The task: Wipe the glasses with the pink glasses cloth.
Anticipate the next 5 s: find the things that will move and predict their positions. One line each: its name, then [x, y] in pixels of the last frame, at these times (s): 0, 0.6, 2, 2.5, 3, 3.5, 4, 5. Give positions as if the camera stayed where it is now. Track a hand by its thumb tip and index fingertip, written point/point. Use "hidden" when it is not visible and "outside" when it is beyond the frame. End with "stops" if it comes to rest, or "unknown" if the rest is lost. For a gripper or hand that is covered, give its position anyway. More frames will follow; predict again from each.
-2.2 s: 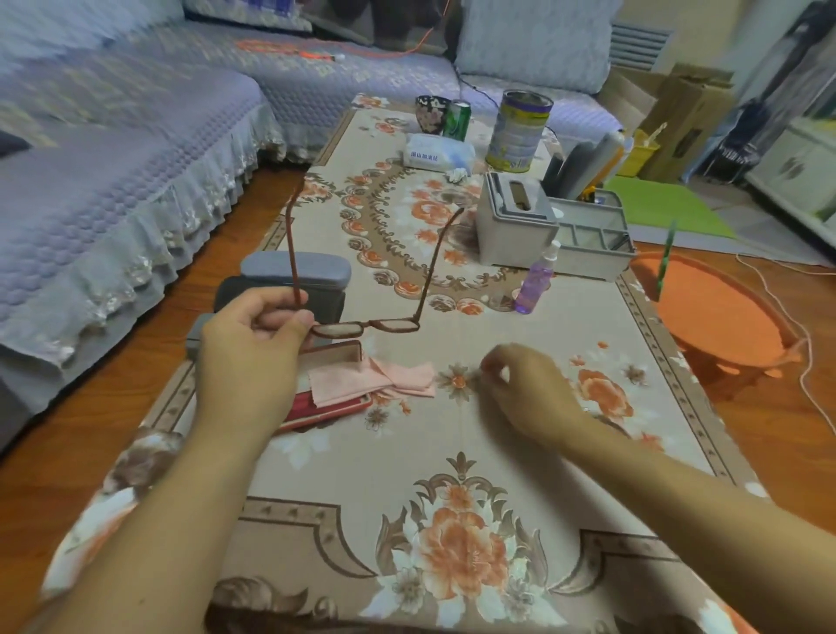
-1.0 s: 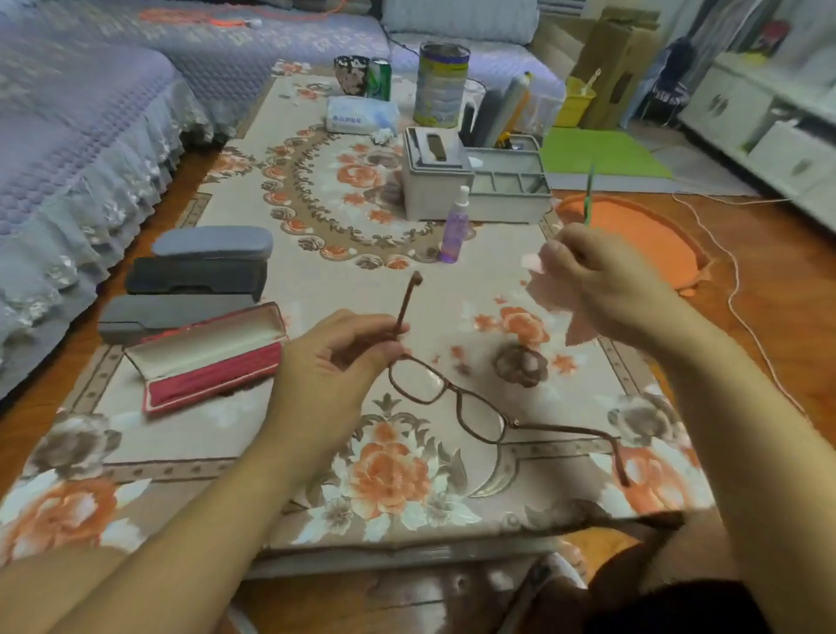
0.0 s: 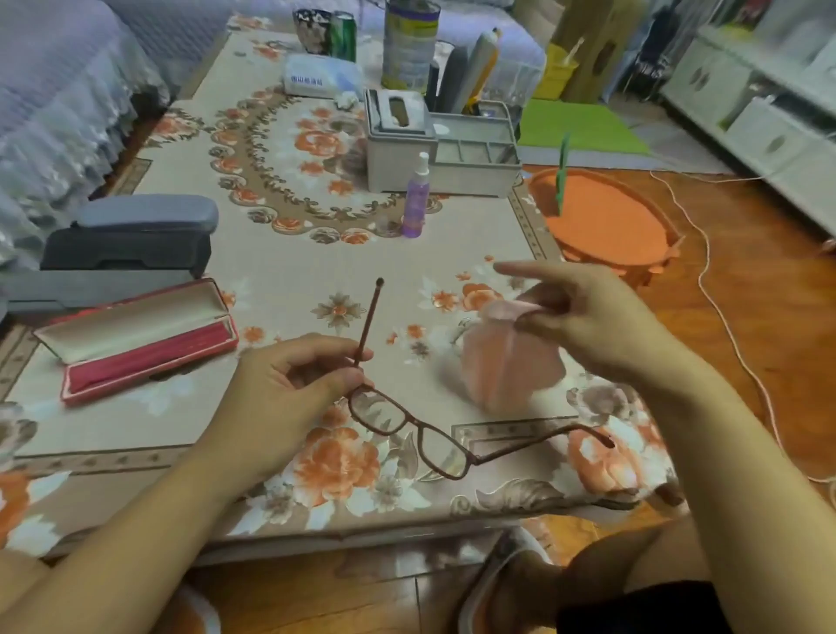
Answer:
brown-framed glasses: [414, 421] [409, 415] [404, 408] [402, 400] [397, 400] [418, 423] [427, 422] [378, 473]
pink glasses cloth: [507, 356] [525, 361] [495, 343] [499, 288] [464, 319] [429, 349] [359, 419] [295, 452]
left hand: [357, 372]/[369, 349] [353, 367]/[364, 343] [349, 360]/[357, 337] [345, 356]/[353, 331] [342, 355]/[351, 331] [360, 365]/[368, 340] [358, 361]/[365, 337] [337, 380]/[347, 357]
right hand: [519, 322]/[495, 266] [565, 302]/[532, 300] [536, 269]/[504, 280] [536, 219]/[533, 250] [534, 268]/[499, 284] [423, 326]/[432, 321] [367, 396]/[373, 367] [329, 401]/[309, 427]

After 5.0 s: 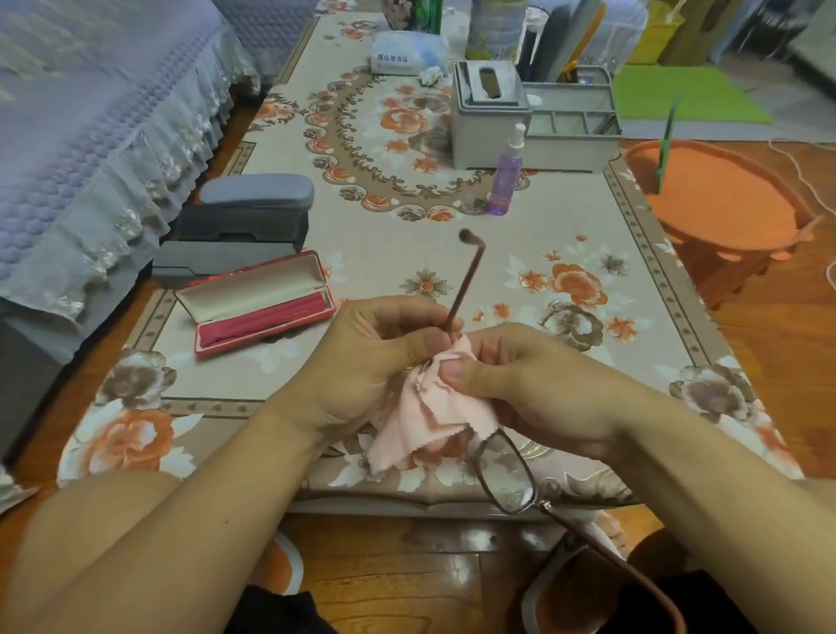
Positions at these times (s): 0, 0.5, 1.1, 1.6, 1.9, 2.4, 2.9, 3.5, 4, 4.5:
brown-framed glasses: [486, 442] [505, 431] [491, 426] [483, 422] [503, 440] [493, 412] [517, 409] [512, 415] [504, 421] [496, 432]
pink glasses cloth: [428, 409] [446, 408] [453, 426] [429, 417] [447, 422] [428, 380] [468, 352] [472, 355] [443, 392] [452, 402]
left hand: [447, 348]/[456, 327] [461, 348]/[467, 331] [454, 344]/[465, 326] [454, 342]/[452, 316] [470, 358]/[480, 335] [434, 339]/[437, 327] [459, 342]/[466, 317] [468, 336]/[471, 317] [460, 322]/[465, 310] [466, 338]/[471, 322]
right hand: [436, 369]/[415, 392] [426, 387]/[420, 406] [430, 408]/[432, 418] [442, 396]/[428, 406] [432, 398]/[425, 405] [441, 341]/[417, 364] [457, 329]/[428, 340] [448, 368]/[438, 373] [437, 384]/[420, 402] [431, 398]/[427, 415]

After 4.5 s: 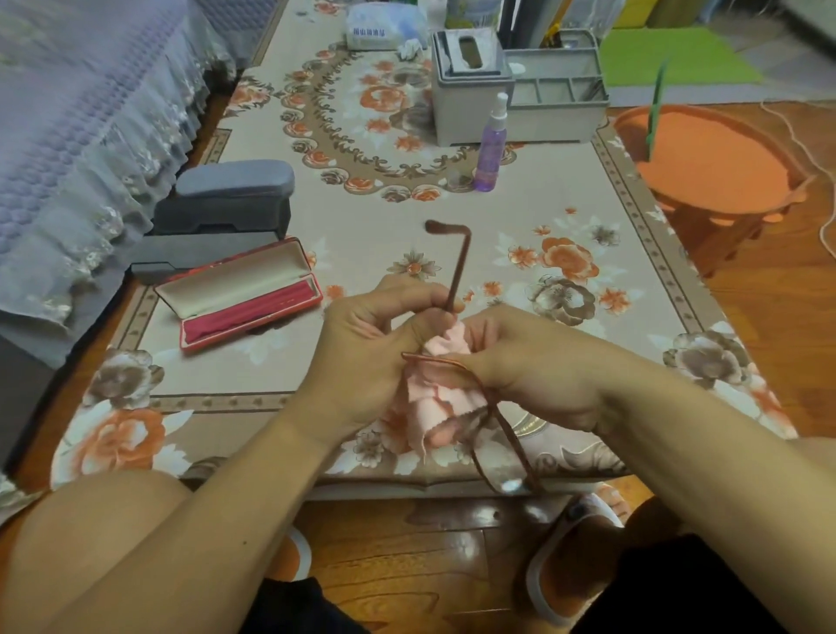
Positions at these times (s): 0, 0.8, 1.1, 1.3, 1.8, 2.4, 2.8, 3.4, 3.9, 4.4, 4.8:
brown-framed glasses: [487, 410] [489, 279] [532, 270] [524, 310] [478, 323] [507, 353] [517, 368] [502, 389] [455, 332] [494, 387] [463, 314]
pink glasses cloth: [441, 383] [519, 259] [588, 274] [598, 291] [551, 235] [461, 322] [460, 353] [446, 373] [439, 374] [448, 362] [445, 355]
left hand: [453, 317]/[456, 300] [575, 201]/[600, 207] [544, 185]/[574, 170] [477, 206]/[515, 177] [436, 254]/[449, 233] [450, 263]/[457, 247] [466, 276]/[479, 254] [471, 294]/[475, 277] [458, 266]/[466, 249] [469, 287]/[485, 274] [456, 255]/[455, 237]
right hand: [419, 380]/[417, 398] [537, 239]/[525, 263] [588, 272]/[597, 283] [599, 284]/[586, 264] [562, 205]/[539, 193] [502, 287]/[496, 263] [451, 333]/[449, 337] [429, 325]/[419, 348] [446, 371]/[412, 357] [436, 346]/[420, 337] [453, 345]/[423, 335]

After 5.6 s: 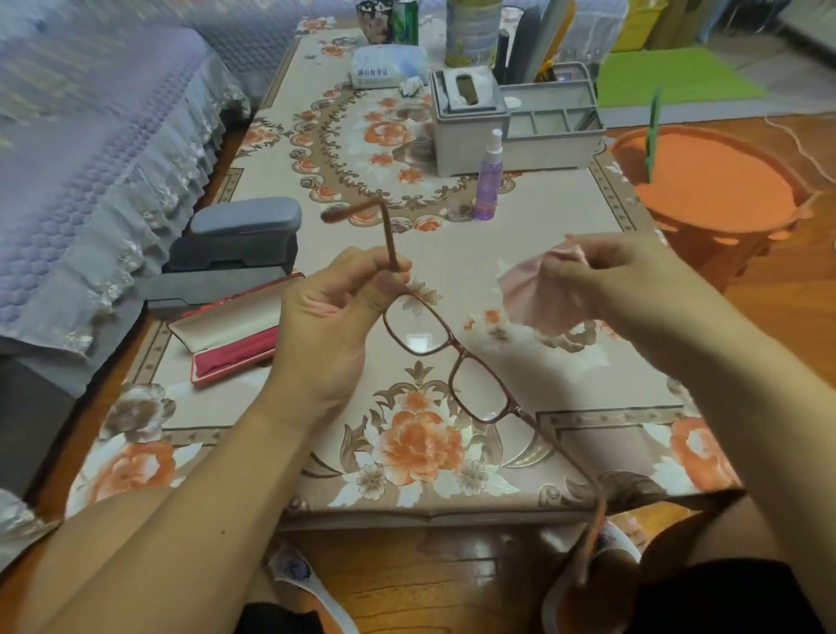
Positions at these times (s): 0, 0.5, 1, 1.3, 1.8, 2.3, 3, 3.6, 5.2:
brown-framed glasses: [457, 345] [442, 333] [434, 338] [424, 332] [426, 338] [428, 350] [428, 355] [422, 346] [456, 329]
pink glasses cloth: [542, 290] [466, 349] [439, 388] [438, 388] [445, 382] [443, 400] [437, 407] [440, 396] [491, 393]
left hand: [408, 270]/[415, 256] [387, 267]/[385, 230] [402, 273]/[413, 254] [371, 250]/[380, 229] [385, 258]/[395, 237] [398, 266]/[405, 244] [399, 267]/[402, 243] [380, 256]/[386, 237] [422, 302]/[442, 272]
right hand: [546, 260]/[530, 276] [481, 307]/[437, 340] [435, 396]/[430, 386] [446, 358]/[418, 391] [438, 405]/[426, 384] [446, 434]/[423, 415] [446, 442]/[410, 404] [438, 422]/[412, 398] [463, 406]/[445, 385]

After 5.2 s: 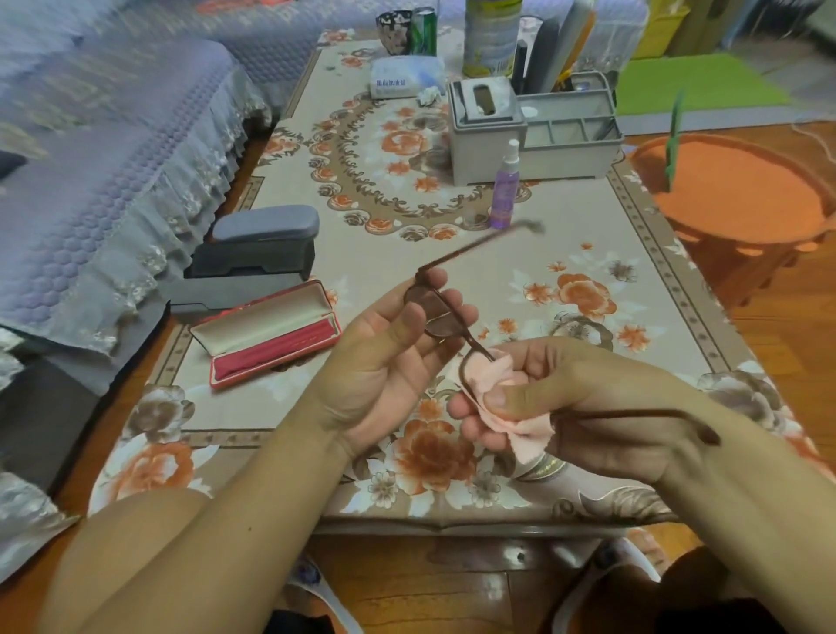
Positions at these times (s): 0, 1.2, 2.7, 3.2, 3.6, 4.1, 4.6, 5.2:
brown-framed glasses: [470, 340] [476, 377] [486, 326] [477, 329] [492, 360] [493, 367] [503, 373] [517, 396]
pink glasses cloth: [506, 405] [519, 435] [607, 297] [506, 351] [498, 397] [525, 421] [527, 423] [497, 404]
left hand: [437, 313]/[457, 282] [447, 371]/[438, 307] [446, 326]/[415, 262] [455, 326]/[426, 261] [472, 368]/[447, 296] [451, 368]/[443, 302] [468, 380]/[457, 314] [487, 393]/[477, 317]
right hand: [476, 417]/[459, 396] [498, 450]/[467, 438] [611, 225]/[631, 259] [526, 328]/[514, 354] [497, 413]/[490, 394] [523, 466]/[493, 443] [498, 372]/[474, 421] [488, 371]/[488, 390]

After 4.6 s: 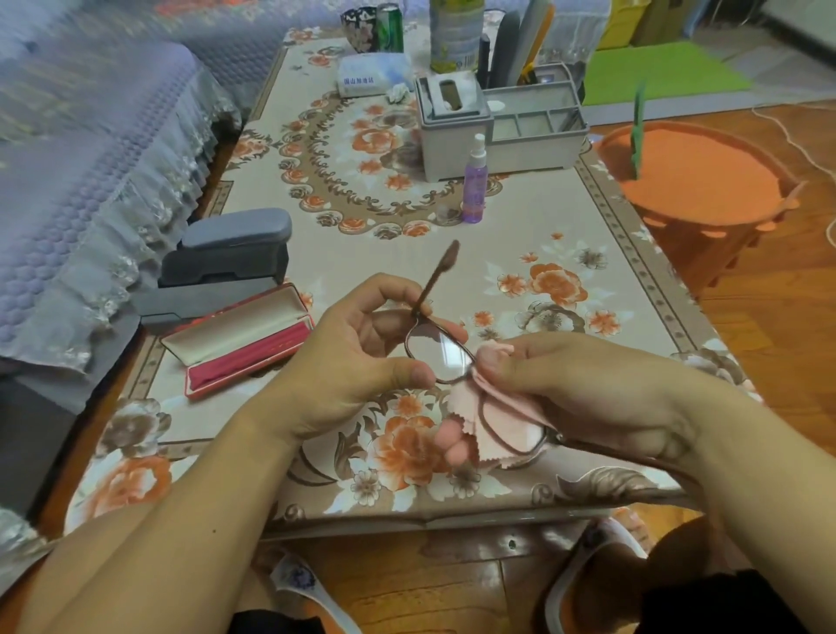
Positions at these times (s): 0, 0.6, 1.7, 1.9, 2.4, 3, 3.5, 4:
brown-framed glasses: [472, 365] [486, 387] [501, 405] [504, 415] [493, 439] [476, 354] [420, 322] [460, 297]
pink glasses cloth: [496, 412] [469, 395] [473, 401] [476, 401] [452, 421] [504, 356] [512, 393] [453, 346]
left hand: [437, 373]/[425, 309] [456, 385]/[444, 311] [450, 377]/[461, 362] [455, 381]/[471, 375] [466, 362]/[477, 348] [412, 318]/[425, 298] [369, 346]/[372, 325] [440, 367]/[452, 355]
right hand: [466, 364]/[446, 413] [459, 364]/[460, 382] [449, 423]/[458, 406] [440, 408]/[459, 408] [443, 430]/[441, 431] [508, 365]/[492, 354] [526, 369]/[504, 373] [436, 340]/[432, 337]

